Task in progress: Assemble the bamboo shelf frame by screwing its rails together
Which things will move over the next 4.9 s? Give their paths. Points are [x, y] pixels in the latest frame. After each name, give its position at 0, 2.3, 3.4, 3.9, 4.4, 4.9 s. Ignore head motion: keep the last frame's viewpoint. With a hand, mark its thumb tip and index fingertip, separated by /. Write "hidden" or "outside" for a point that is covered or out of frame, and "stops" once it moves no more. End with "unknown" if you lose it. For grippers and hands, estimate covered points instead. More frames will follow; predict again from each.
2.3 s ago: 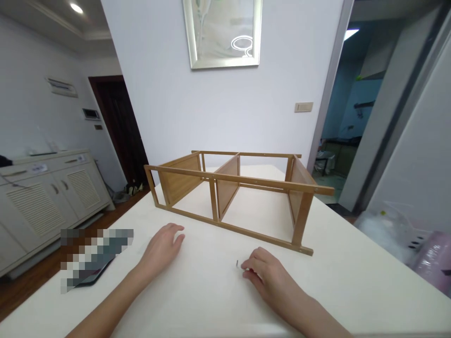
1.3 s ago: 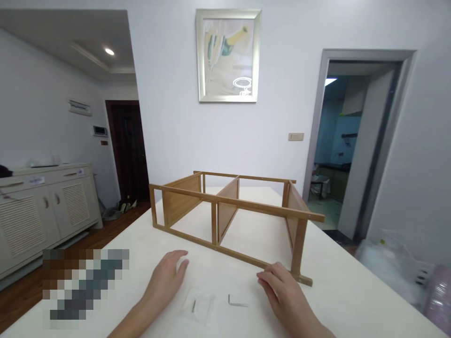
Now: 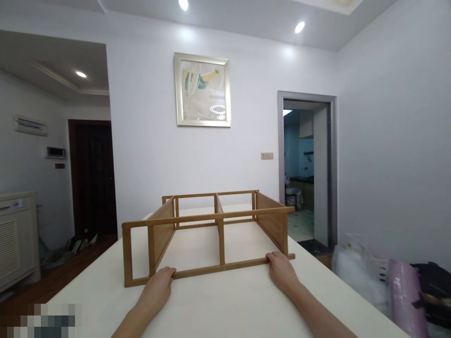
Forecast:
three-tier bamboo shelf: [218, 231] [218, 221] [216, 222] [215, 221] [216, 225] [216, 227]
left hand: [168, 278]/[176, 271] [148, 212]/[146, 220] [168, 197]/[168, 181] [185, 260]/[186, 251] [177, 274]/[182, 273] [174, 281]/[179, 280]
right hand: [274, 260]/[266, 257] [285, 200]/[282, 203] [263, 191]/[257, 176] [255, 250]/[247, 238] [257, 260]/[252, 259] [261, 264]/[258, 268]

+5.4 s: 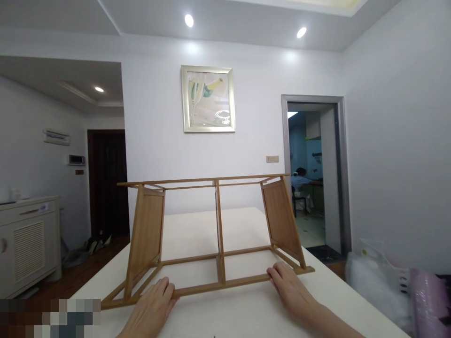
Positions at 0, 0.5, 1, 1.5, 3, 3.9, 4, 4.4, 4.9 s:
three-tier bamboo shelf: [219, 233] [221, 222] [218, 224] [218, 228] [217, 233] [223, 218] [223, 216] [222, 218] [221, 223]
left hand: [174, 294]/[174, 291] [176, 271]/[168, 279] [184, 236]/[176, 243] [186, 227]/[181, 230] [177, 278]/[181, 274] [172, 245]/[168, 248] [173, 235]/[167, 240] [178, 204]/[168, 208] [182, 193]/[176, 198]
right hand: [271, 276]/[267, 277] [272, 255]/[277, 260] [261, 228]/[265, 230] [256, 219]/[258, 220] [264, 262]/[260, 261] [276, 233]/[283, 237] [275, 224]/[282, 229] [264, 198]/[272, 200] [258, 190]/[262, 190]

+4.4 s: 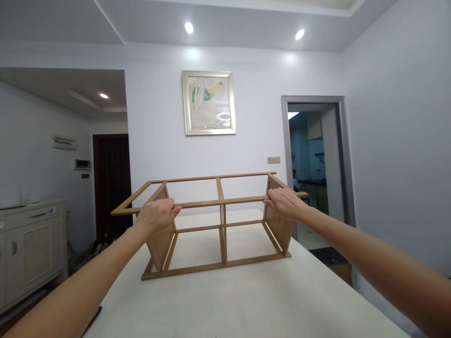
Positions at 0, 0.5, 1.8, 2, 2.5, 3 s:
three-tier bamboo shelf: [222, 221] [221, 225] [221, 228] [221, 225] [218, 197] [229, 191]
left hand: [179, 207]/[169, 211] [182, 196]/[177, 201] [197, 272]/[197, 274] [193, 264]/[194, 269] [173, 208]/[175, 212] [179, 180]/[190, 176]
right hand: [263, 200]/[272, 202] [257, 192]/[262, 192] [246, 191]/[256, 191] [249, 188]/[259, 189] [266, 180]/[272, 189] [278, 206]/[275, 218]

